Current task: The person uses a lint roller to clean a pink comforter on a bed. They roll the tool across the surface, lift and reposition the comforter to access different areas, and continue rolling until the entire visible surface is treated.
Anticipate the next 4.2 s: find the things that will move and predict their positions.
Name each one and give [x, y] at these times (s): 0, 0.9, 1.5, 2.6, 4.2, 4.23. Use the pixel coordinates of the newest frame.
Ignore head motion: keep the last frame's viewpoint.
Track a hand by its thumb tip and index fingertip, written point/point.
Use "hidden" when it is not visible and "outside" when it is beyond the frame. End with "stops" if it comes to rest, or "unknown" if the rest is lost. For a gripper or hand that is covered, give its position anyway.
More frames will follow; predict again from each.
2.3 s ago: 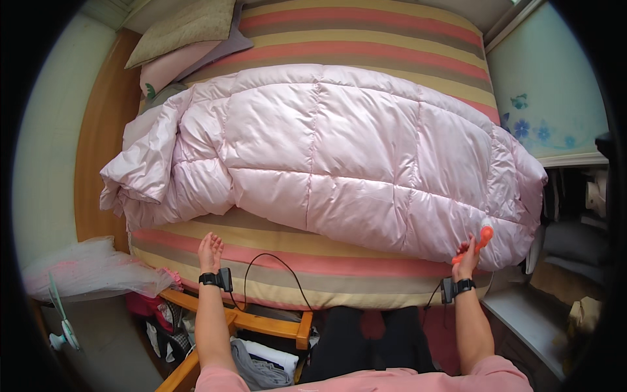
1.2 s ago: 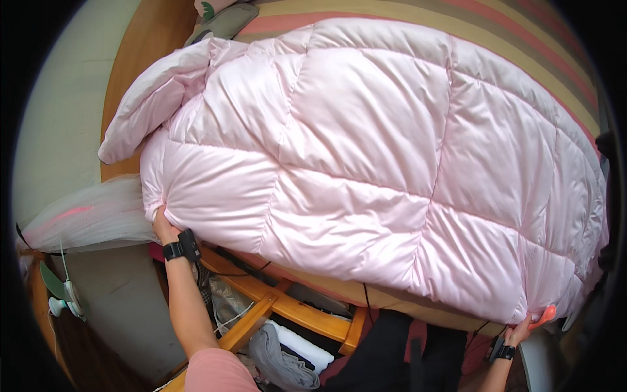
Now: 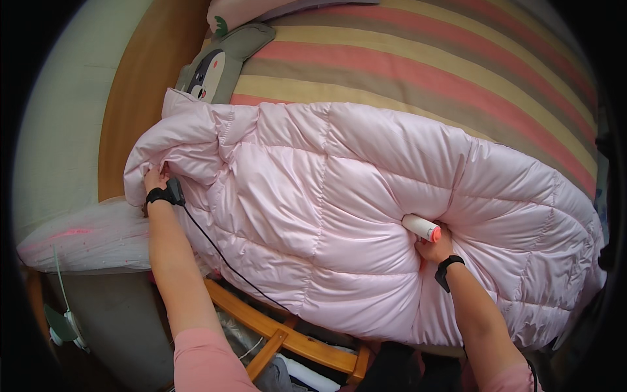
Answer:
pink quilted comforter: [362, 216] [452, 234] [508, 243] [524, 277] [542, 292] [542, 292]
orange-handled lint roller: [424, 230] [500, 278] [540, 341] [531, 369] [585, 289] [581, 294]
left hand: [156, 158]/[156, 158] [322, 215]/[306, 194] [502, 254]/[512, 231] [413, 339]/[415, 331] [568, 234]/[572, 215] [565, 250]/[573, 231]
right hand: [421, 243]/[425, 229] [497, 288]/[497, 281] [538, 336]/[538, 330] [528, 365]/[528, 362] [583, 295]/[585, 292] [579, 301]/[581, 297]

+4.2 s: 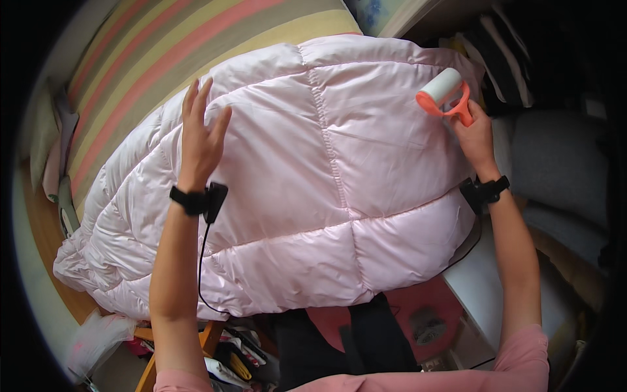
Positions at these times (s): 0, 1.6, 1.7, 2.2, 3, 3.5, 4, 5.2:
pink quilted comforter: [279, 176] [291, 182] [288, 181] [293, 181] [293, 185] [277, 186] [261, 187] [279, 182]
orange-handled lint roller: [444, 95] [481, 98] [408, 122] [489, 157] [485, 190] [292, 198] [302, 244] [402, 295]
left hand: [227, 114]/[213, 87] [233, 176]/[207, 155] stops
right hand: [451, 108]/[455, 99] [488, 103]/[491, 100] [439, 135]/[435, 128] [490, 158]/[487, 152] [493, 204]/[495, 195] [311, 232]/[318, 212] [310, 280]/[318, 259] [397, 321]/[409, 308]

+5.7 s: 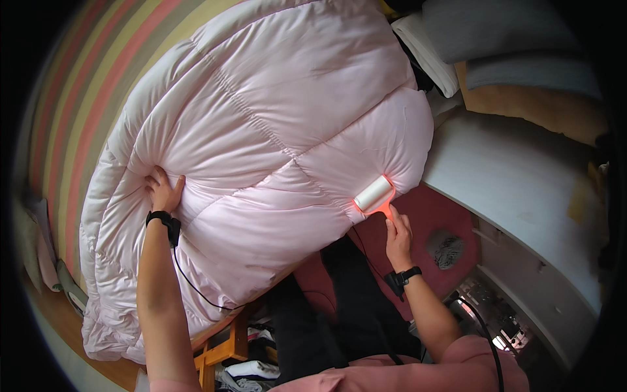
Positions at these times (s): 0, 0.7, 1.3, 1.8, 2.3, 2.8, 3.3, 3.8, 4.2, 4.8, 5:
pink quilted comforter: [235, 157] [239, 157] [235, 161] [201, 194] [202, 200] [209, 203] [217, 199] [217, 198] [209, 198] [199, 202] [199, 204]
orange-handled lint roller: [376, 197] [399, 190] [422, 108] [301, 236] [204, 292] [318, 220] [314, 217] [279, 194] [213, 199] [232, 89] [145, 160]
left hand: [181, 178]/[154, 165] [178, 181]/[153, 168] [181, 180]/[153, 166] [228, 267]/[197, 253] [223, 313]/[213, 316] [210, 286]/[211, 298] [220, 285]/[212, 296] [218, 285]/[209, 296] [219, 280]/[211, 295] stops
right hand: [387, 218]/[389, 201] [403, 213]/[409, 203] [428, 120]/[422, 122] [320, 251]/[315, 238] [231, 283]/[221, 280] [345, 235]/[336, 222] [341, 230]/[328, 216] [311, 191]/[296, 185] [244, 195]/[232, 185] [255, 83]/[253, 72] [165, 146]/[160, 136]

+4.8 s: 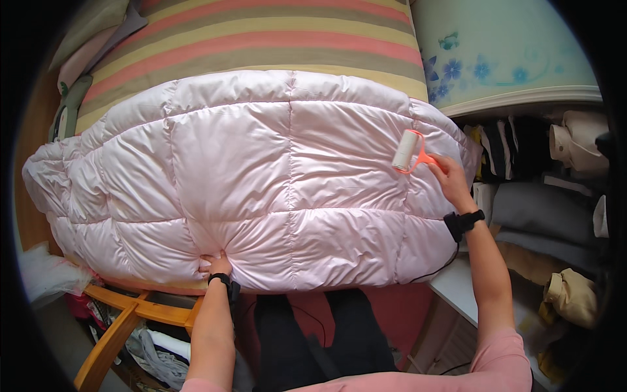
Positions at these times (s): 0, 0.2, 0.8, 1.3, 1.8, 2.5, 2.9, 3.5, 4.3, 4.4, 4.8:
pink quilted comforter: [257, 178] [255, 180] [234, 188] [218, 200] [205, 191] stops
orange-handled lint roller: [409, 152] [313, 120] [375, 102] [418, 117] [200, 140] [335, 109] [229, 77] [183, 191] [264, 163] [315, 163] [204, 227]
left hand: [221, 251]/[198, 256] [221, 251]/[198, 256] [227, 252]/[204, 256] [235, 254]/[212, 254] [198, 312]/[197, 311] [197, 303]/[201, 308] stops
right hand: [427, 165]/[427, 157] [343, 133]/[342, 121] [396, 110]/[396, 103] [430, 122]/[429, 119] [219, 145]/[222, 137] [342, 106]/[350, 103] [245, 75]/[252, 74] [206, 186]/[203, 176] [284, 167]/[283, 155] [331, 169]/[334, 158] [227, 222]/[224, 212]

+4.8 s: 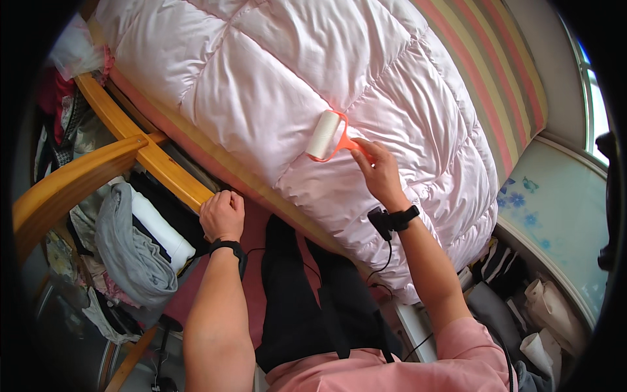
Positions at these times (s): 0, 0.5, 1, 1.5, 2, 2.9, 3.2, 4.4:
orange-handled lint roller: [329, 137] [368, 204] [394, 234] [208, 100] [237, 140] [285, 90] [331, 158] [324, 116]
left hand: [232, 192]/[229, 203] [233, 191]/[231, 202] [234, 193]/[231, 203] [214, 175]/[213, 180] [187, 140]/[184, 154] [186, 139]/[183, 154] [185, 137]/[183, 150] [287, 260]/[302, 269]
right hand: [365, 159]/[366, 147] [378, 227]/[382, 215] [402, 252]/[406, 242] [237, 124]/[234, 108] [267, 167]/[261, 148] [305, 115]/[302, 95] [328, 189]/[334, 194] [302, 140]/[297, 154]

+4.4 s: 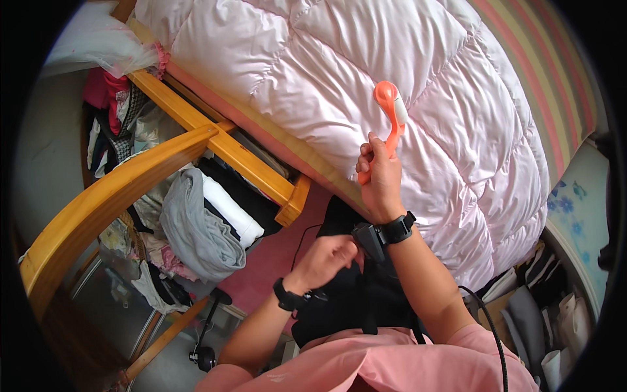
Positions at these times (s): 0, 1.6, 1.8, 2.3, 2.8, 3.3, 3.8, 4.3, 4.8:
orange-handled lint roller: [392, 113] [368, 25] [349, 16] outside [483, 65] [474, 33] [315, 38] [186, 45] [288, 54]
left hand: [355, 244]/[366, 253] [248, 126]/[245, 140] [248, 127]/[244, 141] [248, 129]/[244, 142] [249, 129]/[245, 142] [249, 130]/[246, 143] [255, 129]/[252, 140] stops
right hand: [372, 134]/[368, 147] [399, 60]/[401, 45] [391, 42]/[383, 25] [427, 17]/[431, 10] [496, 82]/[499, 78] [491, 50]/[492, 52] [354, 60]/[353, 44] [206, 59]/[208, 49] [294, 81]/[301, 67]

